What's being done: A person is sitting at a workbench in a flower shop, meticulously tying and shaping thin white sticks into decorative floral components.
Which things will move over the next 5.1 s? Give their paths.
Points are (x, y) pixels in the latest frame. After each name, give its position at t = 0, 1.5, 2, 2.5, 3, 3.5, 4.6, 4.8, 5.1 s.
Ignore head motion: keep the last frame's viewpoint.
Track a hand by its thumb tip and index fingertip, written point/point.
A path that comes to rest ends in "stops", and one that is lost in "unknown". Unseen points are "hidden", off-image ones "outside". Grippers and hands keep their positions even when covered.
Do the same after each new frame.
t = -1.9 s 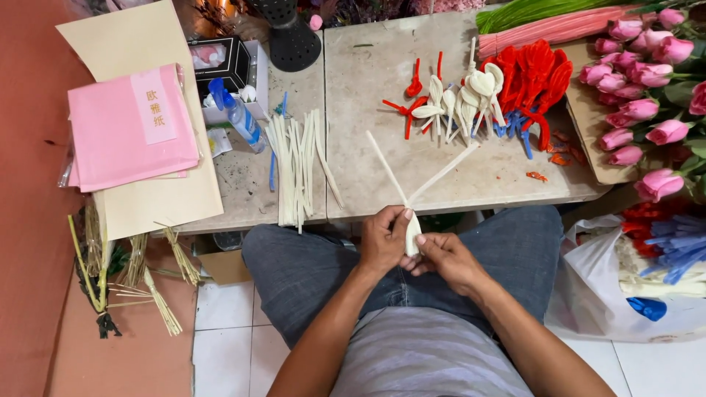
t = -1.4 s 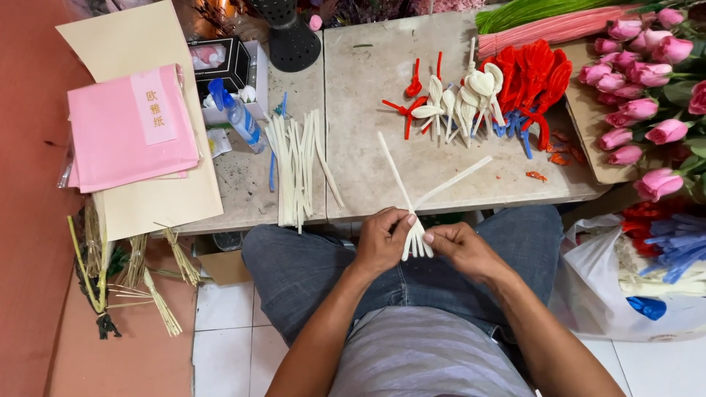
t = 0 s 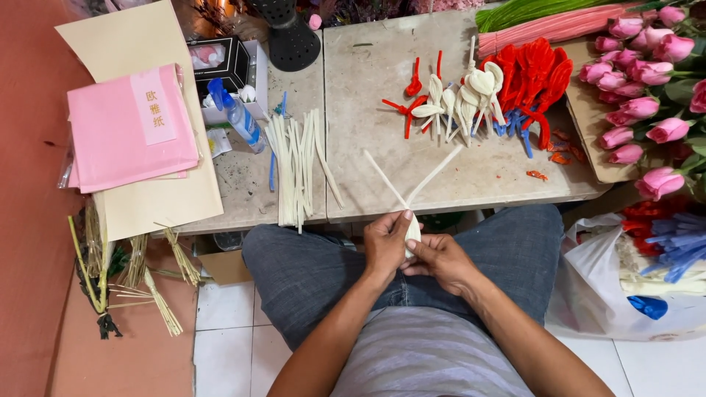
left hand: (414, 213)/(417, 214) (420, 210)/(426, 223) (424, 218)/(417, 239) (424, 222)/(417, 244) (420, 226)/(409, 246) (420, 223)/(411, 245) (424, 223)/(424, 242) (421, 222)/(421, 237) (431, 232)/(430, 250)
right hand: (406, 243)/(402, 252) (426, 233)/(404, 246) (420, 240)/(410, 250) (418, 239)/(413, 246) (421, 240)/(416, 252) (418, 238)/(414, 253) stops

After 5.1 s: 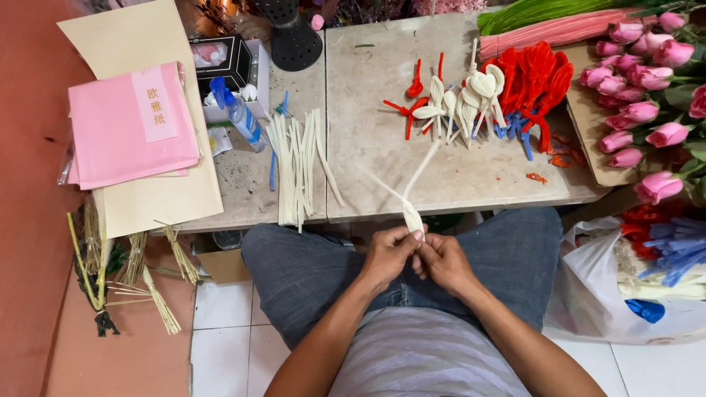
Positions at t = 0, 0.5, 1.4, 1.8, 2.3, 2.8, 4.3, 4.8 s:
white pipe-cleaner petal: (413, 218) (423, 234) (415, 226) (419, 229) (419, 235) (420, 227) (424, 237) (424, 238)
left hand: (431, 233)/(430, 250) (420, 248)/(419, 260) (409, 241)/(410, 253) (412, 241)/(413, 252) (417, 245)/(415, 261) stops
right hand: (414, 241)/(414, 256) (419, 220)/(418, 227) (440, 213)/(441, 207) (424, 218)/(428, 214) (420, 222)/(424, 210) (436, 208)/(424, 203) (430, 220)/(419, 214) (421, 225)/(417, 223)

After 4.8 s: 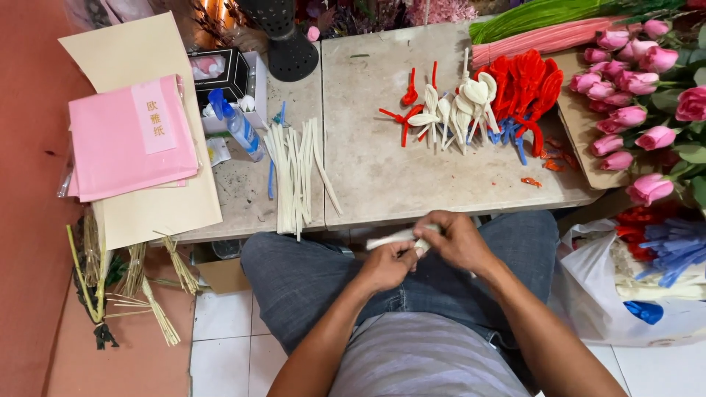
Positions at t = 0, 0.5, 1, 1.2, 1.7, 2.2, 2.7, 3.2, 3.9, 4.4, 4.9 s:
white pipe-cleaner petal: (421, 244) (419, 224) (420, 237) (420, 235) (421, 234) (421, 241) (421, 224) (418, 220) (417, 222) (413, 218) (411, 217)
left hand: (417, 251)/(416, 265) (420, 236)/(422, 253) (417, 248)/(418, 262) (415, 245)/(417, 252) (415, 244)/(418, 257) (420, 257)/(417, 267) (423, 240)/(426, 249) (423, 229)/(427, 237) (426, 232)/(428, 240) (426, 232)/(427, 241) (422, 226)/(420, 241)
right hand: (418, 231)/(414, 228) (427, 216)/(422, 204) (424, 224)/(422, 220) (421, 223)/(421, 217) (429, 217)/(427, 220) (427, 223)/(428, 230) (429, 217)/(419, 206) (418, 225)/(410, 207) (422, 227)/(416, 217) (421, 222)/(418, 229) (418, 233)/(414, 244)

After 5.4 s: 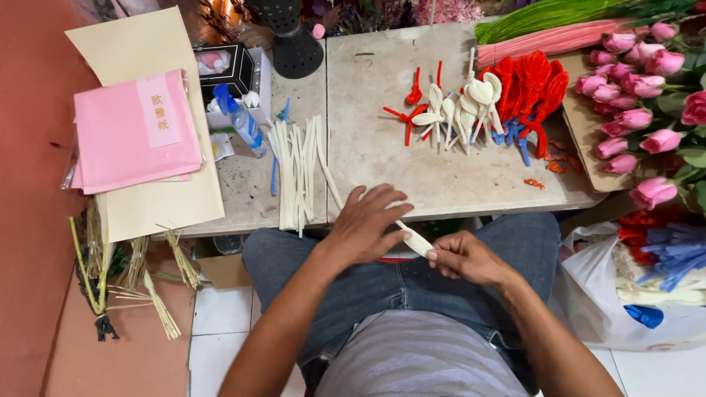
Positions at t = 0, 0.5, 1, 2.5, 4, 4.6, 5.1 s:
white pipe-cleaner petal: (417, 241) (422, 228) (412, 224) (420, 213) (414, 232) (411, 231) (407, 227)
left hand: (405, 236)/(412, 210) (406, 214)/(412, 219) (406, 210)/(414, 203) (413, 223)/(409, 218) (407, 213)/(406, 220) (417, 227)/(413, 238) (422, 232)/(414, 233)
right hand: (428, 255)/(433, 268) (431, 239)/(432, 255) (418, 236)/(414, 251) (426, 226)/(419, 242) (418, 246)/(426, 263) stops

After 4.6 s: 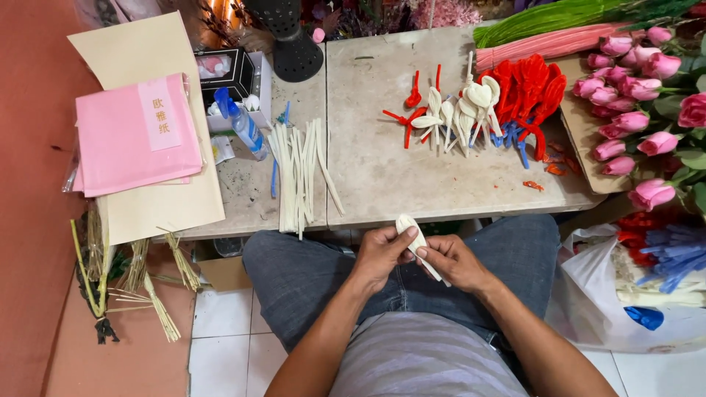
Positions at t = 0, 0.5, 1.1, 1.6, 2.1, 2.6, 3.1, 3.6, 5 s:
left hand: (417, 229)/(414, 241) (422, 235)/(414, 236) (413, 228)/(406, 233) (392, 212)/(397, 226) (399, 215)/(405, 224) (395, 211)/(401, 222) (401, 216)/(408, 226) (412, 238)/(412, 245) (399, 224)/(398, 216)

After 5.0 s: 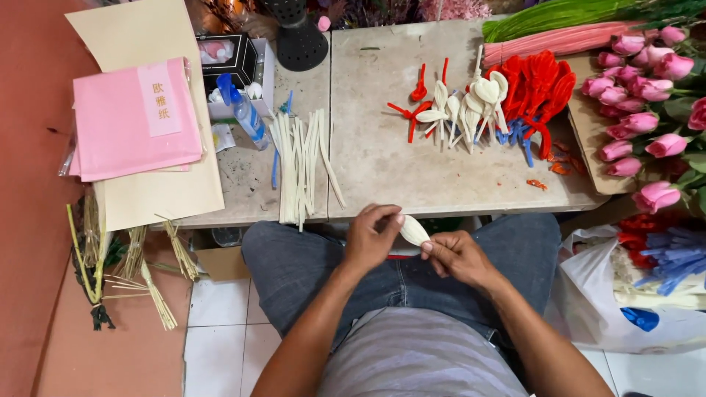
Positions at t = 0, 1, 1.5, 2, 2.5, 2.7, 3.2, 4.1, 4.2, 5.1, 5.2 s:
white pipe-cleaner petal: (413, 230) (420, 249) (421, 248) (421, 231) (420, 229) (415, 224) (426, 229) (419, 258) (416, 255) (416, 267) (422, 273)
left hand: (403, 219)/(402, 210) (416, 249)/(417, 250) (422, 253)/(422, 245) (411, 241)/(410, 240) (414, 239)/(414, 233) (408, 231)/(409, 224) (420, 236)/(421, 232) (413, 262)/(415, 260) (411, 258)/(413, 257) (413, 269)/(415, 268) (418, 270)/(415, 273)
right hand: (425, 244)/(426, 261) (420, 248)/(428, 265) (424, 249)/(433, 267) (438, 237)/(434, 230) (430, 225)/(428, 226) (431, 231)/(429, 228) (431, 234)/(433, 236) (420, 250)/(419, 245) (420, 246)/(416, 250) (418, 264)/(420, 278) (422, 271)/(420, 283)

